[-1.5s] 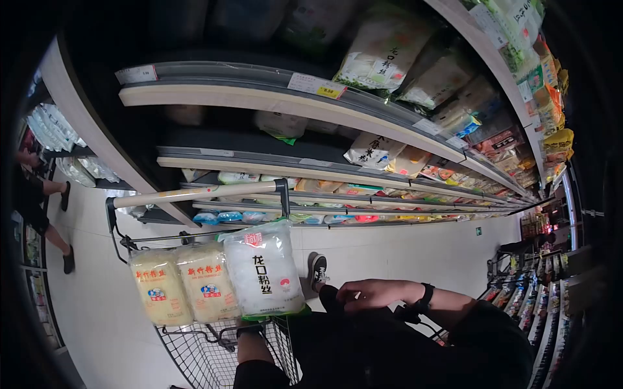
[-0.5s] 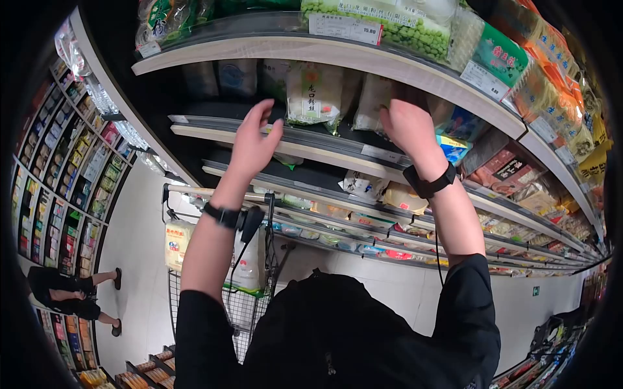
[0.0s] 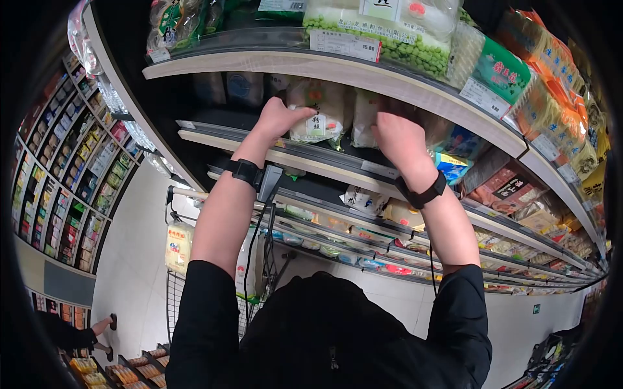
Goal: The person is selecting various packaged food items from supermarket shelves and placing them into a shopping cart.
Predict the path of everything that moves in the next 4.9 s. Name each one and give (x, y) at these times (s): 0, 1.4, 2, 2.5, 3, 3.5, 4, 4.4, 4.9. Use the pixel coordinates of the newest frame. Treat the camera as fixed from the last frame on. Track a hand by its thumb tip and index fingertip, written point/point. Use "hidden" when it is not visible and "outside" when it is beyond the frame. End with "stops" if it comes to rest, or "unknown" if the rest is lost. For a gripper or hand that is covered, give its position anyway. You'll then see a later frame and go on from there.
green and white vermicelli bag: (319, 110) (272, 142) (277, 256) (222, 265) (184, 316) (218, 342) (246, 315) (244, 283) hidden
green and white vermicelli bag: (370, 119) (355, 132) (272, 192) (210, 201) (155, 276) (224, 327) (253, 301) hidden hidden
left hand: (314, 110)/(298, 108) (262, 147)/(252, 114) (264, 257)/(266, 214) (220, 267)/(214, 231) (192, 316)/(164, 299) (210, 344)/(211, 338) (246, 311)/(238, 316) (252, 284)/(248, 285) (260, 274)/(266, 273)
right hand: (377, 120)/(384, 113) (373, 146)/(387, 111) (292, 201)/(303, 164) (282, 192)/(261, 174) (205, 313)/(193, 263) (227, 322)/(220, 309) (365, 298)/(369, 302) (390, 351)/(392, 355) (371, 345)/(375, 349)

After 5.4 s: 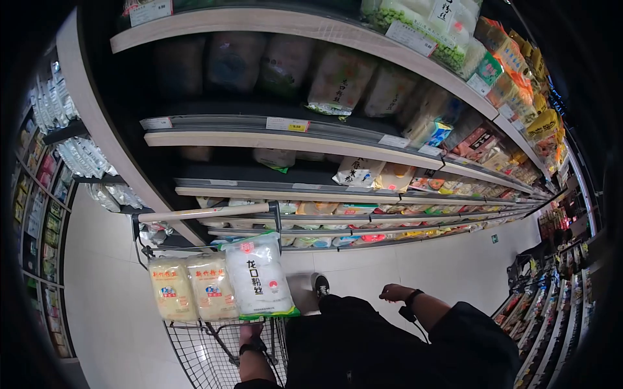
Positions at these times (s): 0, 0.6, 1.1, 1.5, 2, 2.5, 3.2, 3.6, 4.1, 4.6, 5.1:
green and white vermicelli bag: (341, 83) (341, 83) (341, 83) (329, 99) (318, 78) (334, 99) (389, 226) (318, 307) (271, 380) outside (245, 355)
green and white vermicelli bag: (389, 92) (389, 92) (378, 100) (376, 98) (362, 93) (368, 93) (384, 181) (243, 242) (205, 361) (227, 384) (246, 340)
left hand: (249, 315)/(250, 312) (167, 336)/(166, 330) (303, 97)/(292, 85) (324, 86)/(306, 68) (311, 90)/(294, 77) (288, 116)/(292, 84) (362, 262)/(353, 219) (312, 322)/(264, 288) (254, 384)/(212, 388) outside (234, 358)/(235, 349)
right hand: (378, 293)/(384, 295) (379, 124)/(382, 112) (381, 76)/(381, 63) (384, 68)/(379, 55) (374, 94)/(375, 68) (379, 103)/(381, 81) (389, 192)/(384, 150) (395, 243)/(309, 184) (297, 366)/(243, 335) outside/(241, 374) (325, 323)/(316, 318)

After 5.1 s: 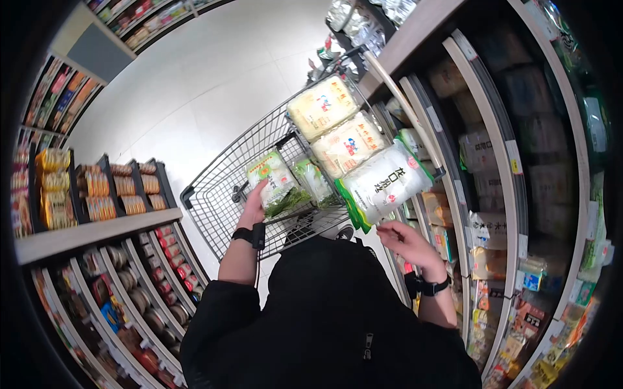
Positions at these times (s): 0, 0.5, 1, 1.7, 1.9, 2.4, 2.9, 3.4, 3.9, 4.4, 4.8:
green and white vermicelli bag: (275, 185) (291, 153) (268, 156) hidden hidden hidden hidden hidden hidden hidden hidden
green and white vermicelli bag: (550, 190) (550, 190) (550, 190) (550, 190) (550, 190) (550, 190) (550, 190) (550, 190) (550, 190) (543, 167) (549, 175)
green and white vermicelli bag: (552, 226) (552, 226) (552, 226) (552, 226) (552, 226) (552, 226) (552, 226) (552, 226) (552, 226) (543, 191) (544, 196)
left hand: (265, 176)/(271, 175) (288, 135)/(296, 138) (276, 145)/(281, 143) (288, 129)/(293, 137) (282, 135)/(288, 145) (267, 142)/(265, 149) (293, 180)/(291, 188) (462, 198)/(462, 192) (539, 169)/(542, 150) (539, 142)/(546, 128) (545, 154)/(547, 132)
right hand: (382, 238)/(378, 228) (401, 275)/(395, 275) (380, 279)/(381, 281) (386, 272)/(388, 274) (384, 273)/(386, 274) (383, 264)/(386, 264) (389, 251)/(390, 249) (468, 244)/(472, 234) (543, 200)/(546, 192) (557, 176)/(563, 173) (561, 181)/(566, 177)

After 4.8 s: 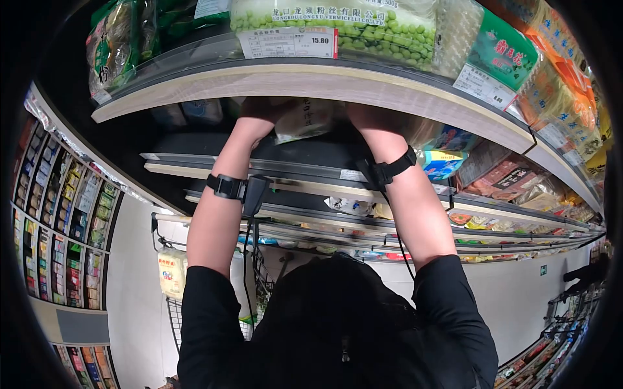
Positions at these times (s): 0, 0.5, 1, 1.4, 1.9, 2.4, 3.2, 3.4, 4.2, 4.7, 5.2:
green and white vermicelli bag: (304, 120) (292, 116) (279, 170) (318, 241) (381, 304) (321, 311) (252, 341) (241, 348) (208, 373) (241, 335) (236, 313)
green and white vermicelli bag: (362, 114) (363, 109) (338, 136) (318, 173) (358, 255) (295, 253) (210, 302) (199, 312) (209, 353) (252, 323) (256, 314)
left hand: (298, 99)/(283, 78) (264, 129)/(256, 107) (256, 176)/(246, 153) (270, 243)/(280, 218) (353, 320)/(354, 295) (299, 314)/(284, 293) (234, 358)/(226, 336) (227, 363)/(219, 343) (207, 381)/(195, 363) (236, 335)/(229, 339) (240, 309)/(227, 315)
right hand: (345, 80)/(347, 65) (349, 100)/(348, 81) (365, 158)/(357, 123) (362, 182)/(360, 141) (379, 268)/(363, 230) (357, 318)/(324, 276) (271, 331)/(253, 301) (253, 336)/(237, 308) (206, 356)/(200, 339) (293, 331)/(295, 329) (390, 327)/(393, 327)

